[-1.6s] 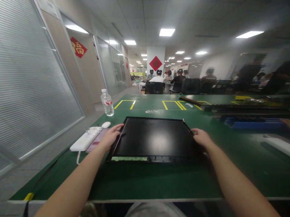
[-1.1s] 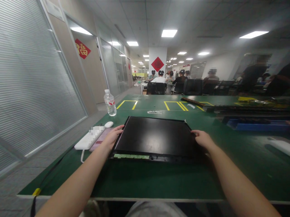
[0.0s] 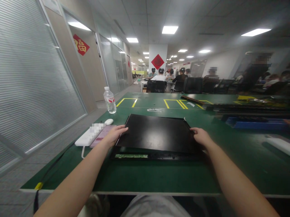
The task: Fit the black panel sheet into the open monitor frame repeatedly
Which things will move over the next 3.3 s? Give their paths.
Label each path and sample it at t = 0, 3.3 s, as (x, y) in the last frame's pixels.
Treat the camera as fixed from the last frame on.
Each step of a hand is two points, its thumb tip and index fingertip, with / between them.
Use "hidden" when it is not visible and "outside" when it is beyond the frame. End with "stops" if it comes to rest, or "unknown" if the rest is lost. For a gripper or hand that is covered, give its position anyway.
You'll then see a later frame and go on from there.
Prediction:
black panel sheet: (158, 132) (203, 119)
left hand: (130, 129)/(128, 126) (128, 136)/(130, 132)
right hand: (194, 136)/(189, 130) (221, 127)/(225, 126)

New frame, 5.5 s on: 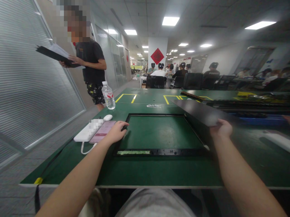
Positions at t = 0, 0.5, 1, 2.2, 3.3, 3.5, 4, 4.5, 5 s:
black panel sheet: hidden (182, 110) (170, 118) (163, 122) (162, 125) stops
left hand: (126, 130)/(129, 126) (125, 119)/(127, 118) (129, 124)/(127, 116) (132, 127)/(127, 122) (134, 130)/(128, 123) stops

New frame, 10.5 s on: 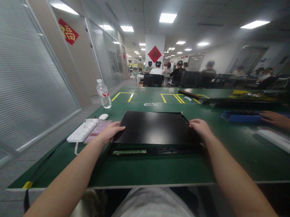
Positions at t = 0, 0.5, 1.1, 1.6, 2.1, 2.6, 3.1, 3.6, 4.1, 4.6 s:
left hand: (128, 129)/(126, 125) (127, 129)/(128, 125) (129, 130)/(127, 125) (129, 130)/(128, 126) (128, 130)/(128, 126) (128, 129)/(127, 126) (127, 129)/(126, 128) (124, 126)/(125, 122) (124, 130)/(123, 130) (124, 131)/(123, 130)

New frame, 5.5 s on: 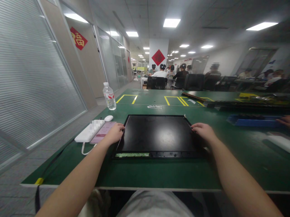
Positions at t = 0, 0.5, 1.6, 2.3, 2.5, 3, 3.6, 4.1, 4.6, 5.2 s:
left hand: (122, 132)/(127, 131) (122, 132)/(127, 131) (128, 149)/(135, 133) (130, 146)/(136, 131) (129, 133)/(132, 128) (123, 133)/(132, 129) (123, 132)/(130, 125) (124, 130)/(129, 122) (129, 124)/(127, 119) (132, 128)/(130, 122)
right hand: (194, 129)/(191, 128) (194, 130)/(191, 128) (189, 132)/(184, 127) (189, 132)/(184, 129) (188, 131)/(184, 129) (189, 132)/(184, 128) (192, 129)/(188, 126) (194, 132)/(192, 130) stops

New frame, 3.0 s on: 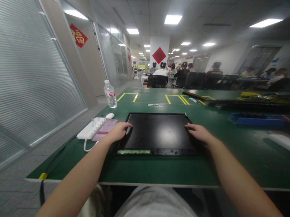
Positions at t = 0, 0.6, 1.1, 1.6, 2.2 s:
left hand: (124, 131)/(133, 127) (124, 130)/(131, 123) (125, 127)/(130, 120) (130, 122)/(128, 117) (133, 126)/(131, 120)
right hand: (189, 130)/(184, 126) (193, 127)/(189, 124) (195, 130)/(193, 128) stops

